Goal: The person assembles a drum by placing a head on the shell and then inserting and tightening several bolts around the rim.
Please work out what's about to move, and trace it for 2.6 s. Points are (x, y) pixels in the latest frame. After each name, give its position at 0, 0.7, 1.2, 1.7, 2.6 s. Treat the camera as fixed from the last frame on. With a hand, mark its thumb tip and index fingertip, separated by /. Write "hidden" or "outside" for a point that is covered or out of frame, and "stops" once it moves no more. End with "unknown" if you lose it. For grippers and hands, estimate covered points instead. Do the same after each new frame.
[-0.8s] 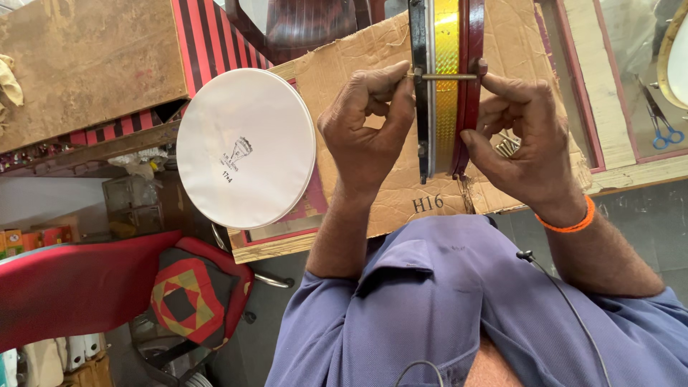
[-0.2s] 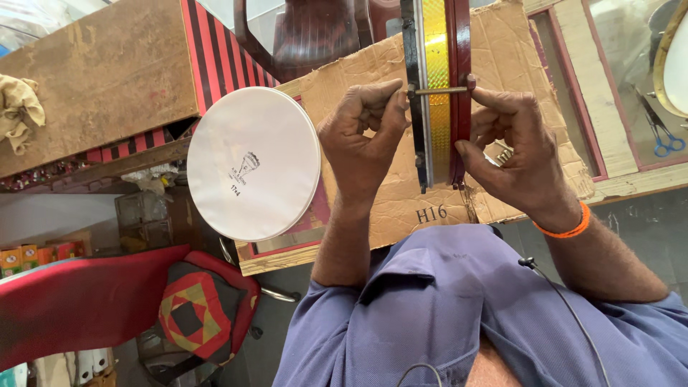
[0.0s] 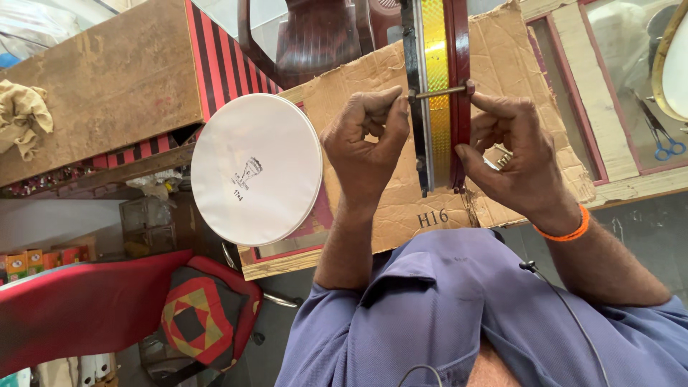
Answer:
long metal tension bolt: (439, 92) (437, 96) (435, 99) (434, 94) (428, 79)
left hand: (400, 99)/(396, 93) (403, 115)/(398, 96) (433, 106)/(403, 98) (438, 127)/(396, 88) (473, 111)/(385, 54)
right hand: (459, 148)/(479, 98) (459, 151)/(479, 98) (455, 156)/(473, 100) (457, 148)/(471, 97) (387, 37)/(394, 29)

